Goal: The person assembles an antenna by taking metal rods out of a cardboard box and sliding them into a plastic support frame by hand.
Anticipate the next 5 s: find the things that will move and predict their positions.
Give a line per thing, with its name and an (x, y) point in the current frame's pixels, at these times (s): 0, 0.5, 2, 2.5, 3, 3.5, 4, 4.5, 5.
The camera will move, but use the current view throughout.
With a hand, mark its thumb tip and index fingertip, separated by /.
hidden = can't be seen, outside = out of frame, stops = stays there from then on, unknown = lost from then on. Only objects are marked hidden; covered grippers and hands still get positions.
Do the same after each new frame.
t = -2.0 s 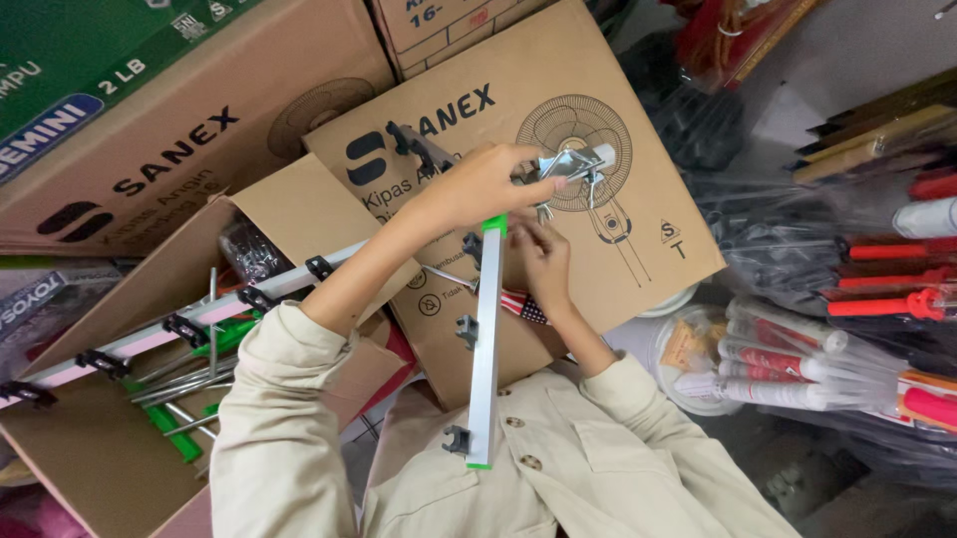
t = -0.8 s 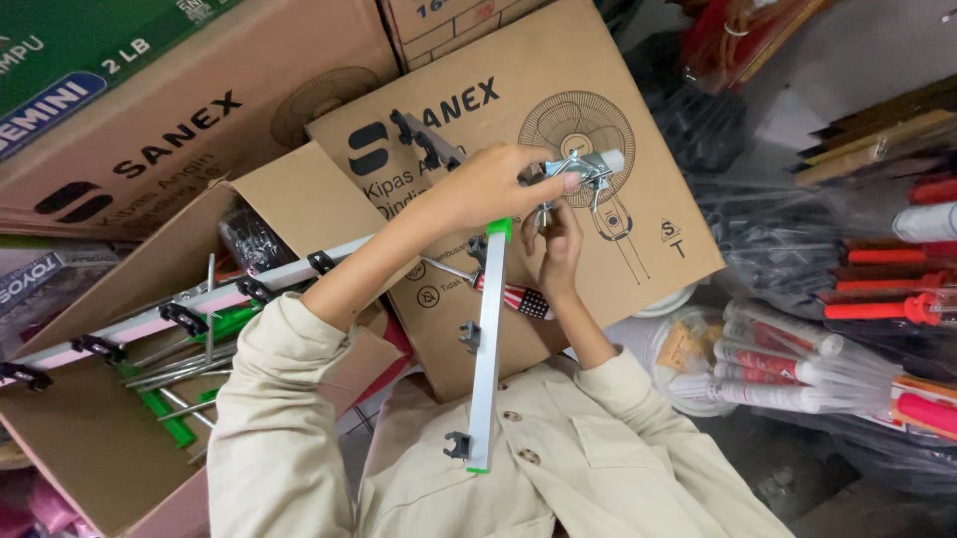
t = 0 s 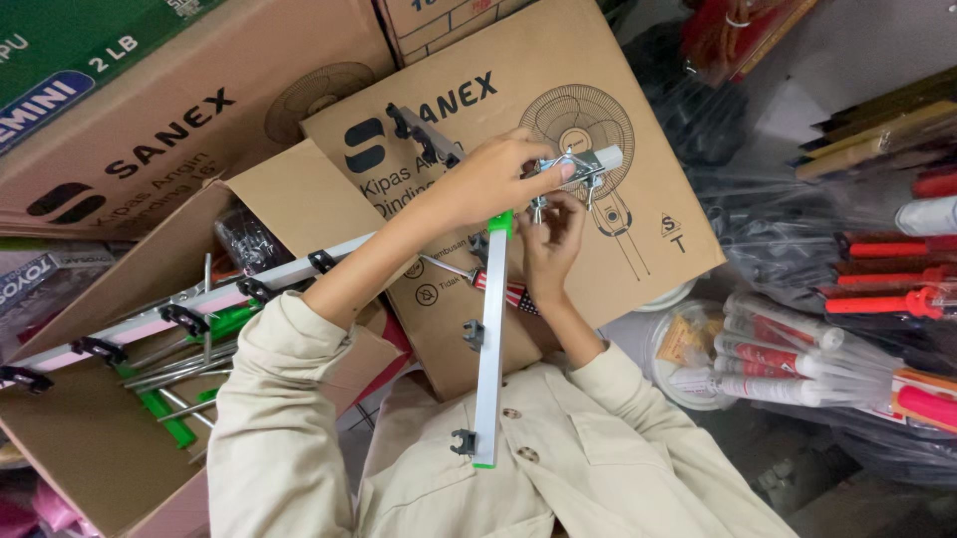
left hand: (564, 174)/(553, 167) (572, 182)/(564, 160) (557, 186)/(547, 170) (558, 195)/(556, 172) (558, 182)/(552, 166) stops
right hand: (527, 214)/(547, 198) (553, 194)/(536, 218) (566, 200)/(530, 200) (546, 199)/(531, 231) (534, 215)/(535, 208) (551, 200)/(532, 216) (547, 216)/(531, 206) (562, 203)/(528, 213) (557, 205)/(558, 241)

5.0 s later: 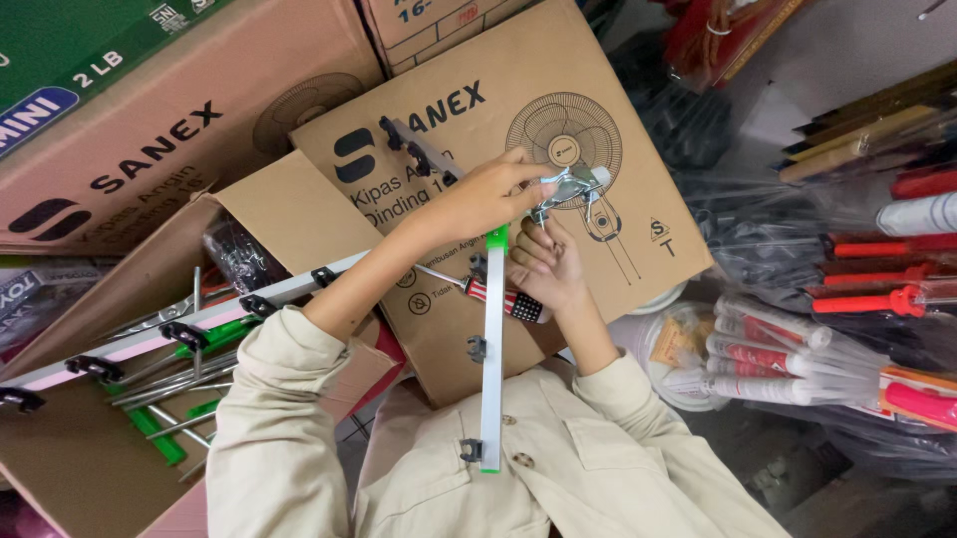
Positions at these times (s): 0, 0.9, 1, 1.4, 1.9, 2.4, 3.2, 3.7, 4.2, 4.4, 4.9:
antenna frame with green joint and black clips: (339, 266) (340, 264) (342, 262) (342, 262) (343, 261) (343, 261) (347, 263) (351, 268) (371, 240) (372, 228) (365, 235)
left hand: (554, 191)/(559, 175) (554, 186)/(551, 173) (553, 187)/(551, 172) (550, 200)/(551, 168) (556, 175)/(556, 162) (550, 173)/(552, 163) (557, 177)/(554, 166) (560, 223)/(562, 185) (444, 231)/(413, 142) (416, 266)/(386, 194) (383, 239)/(385, 212)
right hand: (550, 209)/(551, 245) (541, 224)/(538, 205) (541, 222)/(538, 206) (537, 222)/(536, 206) (526, 227)/(528, 214) (530, 224)/(527, 212) (528, 230)/(528, 208) (613, 193)/(599, 174) (614, 148)/(594, 140) (619, 132)/(596, 119) (585, 146)/(594, 104)

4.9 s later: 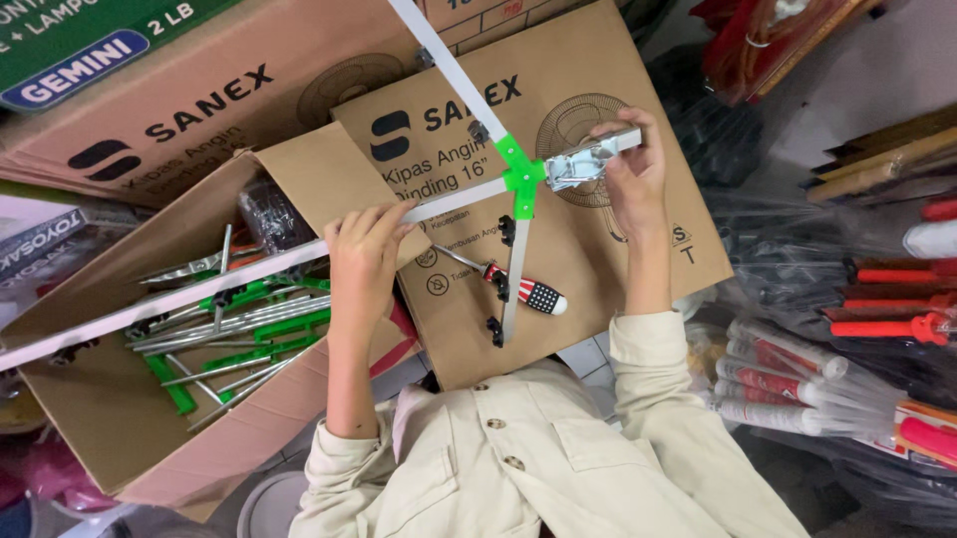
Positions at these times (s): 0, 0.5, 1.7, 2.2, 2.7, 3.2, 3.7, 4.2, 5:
antenna frame with green joint and black clips: (389, 224) (381, 226) (384, 234) (347, 256) (299, 275) (226, 288) (225, 294) (236, 290) (292, 266)
left hand: (405, 229)/(410, 203) (402, 231)/(401, 205) (341, 281)/(324, 249) (292, 298)/(286, 250) (112, 361)/(88, 341) (104, 361)/(88, 354) (112, 358)/(111, 351) (120, 355)/(120, 348) (134, 342)/(147, 325)
right hand: (611, 155)/(624, 114) (608, 147)/(614, 113) (581, 173)/(615, 151) (362, 262)/(359, 242) (363, 260)/(360, 244) (234, 405)/(234, 382) (283, 322)/(272, 303) (282, 336)/(281, 323) (330, 327)/(341, 306)

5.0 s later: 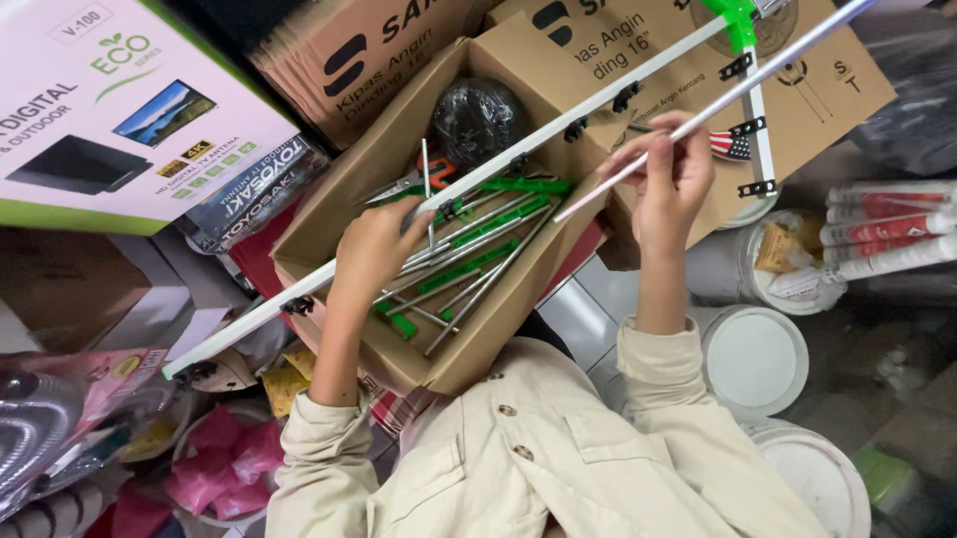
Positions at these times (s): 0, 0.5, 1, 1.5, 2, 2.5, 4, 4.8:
antenna frame with green joint and black clips: (573, 115) (569, 129) (594, 107) (629, 79) (667, 71) (656, 74) (640, 75) (583, 137)
long silver metal rod: (715, 108) (660, 110) (605, 22) (575, 52) (645, 23) (654, 6) (594, 125) (490, 230)
left hand: (432, 215)/(425, 207) (436, 217)/(429, 213) (452, 212)/(444, 210) (488, 204)/(475, 194) (551, 186)/(535, 170) (503, 225)/(496, 207) (394, 269)/(394, 248) (448, 267)/(445, 237)
right hand: (663, 137)/(655, 126) (641, 124)/(627, 117) (612, 119)/(611, 95) (612, 113)/(613, 79) (639, 93)/(657, 72) (646, 87)/(661, 66) (604, 195)/(589, 182) (492, 289)/(498, 275)

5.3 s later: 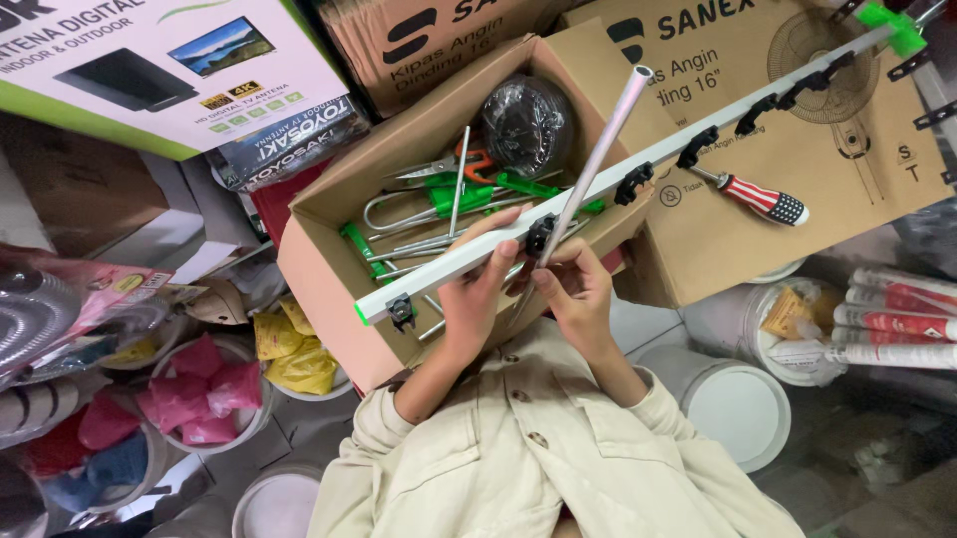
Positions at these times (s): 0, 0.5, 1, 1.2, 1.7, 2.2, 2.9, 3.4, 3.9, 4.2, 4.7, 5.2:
antenna frame with green joint and black clips: (689, 131) (691, 132) (695, 139) (692, 135) (678, 137) (685, 128) (695, 133) (696, 136) (702, 120) (689, 118) (692, 108) (692, 102)
long silver metal rod: (570, 209) (573, 206) (564, 222) (722, 207) (729, 139) (730, 174) (629, 182) (632, 180) (637, 161) (703, 143) (716, 116) (626, 214)
left hand: (512, 244)/(512, 212) (544, 269)/(516, 214) (527, 261)/(524, 228) (520, 255)/(519, 223) (521, 252)/(520, 218) (518, 250)/(520, 216) (547, 272)/(521, 211) (545, 270)/(519, 212) (520, 240)/(518, 194) (509, 221)/(507, 184) (466, 204)/(474, 181) (417, 218)/(450, 184)
right hand: (539, 275)/(545, 266) (543, 268)/(547, 222) (575, 273)/(562, 251) (653, 254)/(644, 240) (787, 128)/(783, 99) (631, 230)/(627, 221) (546, 265)/(574, 232) (586, 226)/(590, 207) (642, 163)/(622, 159) (734, 103)/(713, 109) (725, 99)/(708, 105) (600, 232)/(575, 224)

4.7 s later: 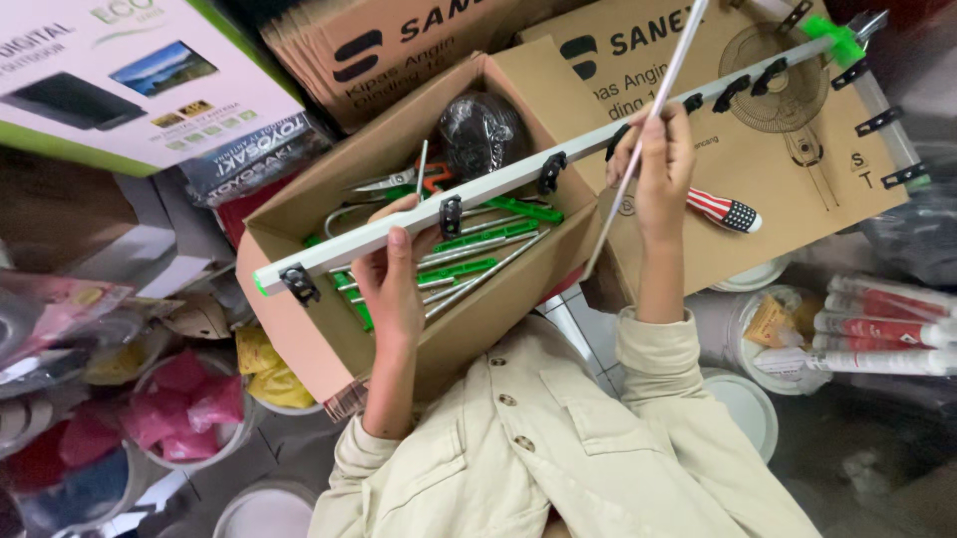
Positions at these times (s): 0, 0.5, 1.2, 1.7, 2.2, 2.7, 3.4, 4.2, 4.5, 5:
antenna frame with green joint and black clips: (613, 131) (601, 129) (561, 134) (564, 142) (524, 157) (538, 151) (551, 147) (493, 162) (476, 159) (462, 160)
long silver metal rod: (643, 138) (567, 232) hidden hidden hidden hidden hidden hidden hidden hidden
short silver metal rod: hidden hidden hidden (497, 300) (389, 289) (351, 290) (339, 282) hidden hidden hidden
left hand: (398, 227)/(411, 204) (342, 243)/(381, 208) (369, 261)/(353, 220) (391, 261)/(358, 209) (280, 317)/(331, 227) (311, 312)/(362, 246) (388, 327)/(366, 249) (339, 289)/(356, 240) (338, 287)/(351, 234) (329, 288)/(346, 242)
right hand: (649, 121)/(636, 127) (543, 250)/(520, 242) (405, 250)/(401, 238) (505, 293)/(518, 274) (388, 265)/(413, 248) (335, 277)/(362, 257) (318, 278)/(347, 262) (451, 223)/(432, 205) (438, 265)/(422, 252) (414, 270)/(403, 257)

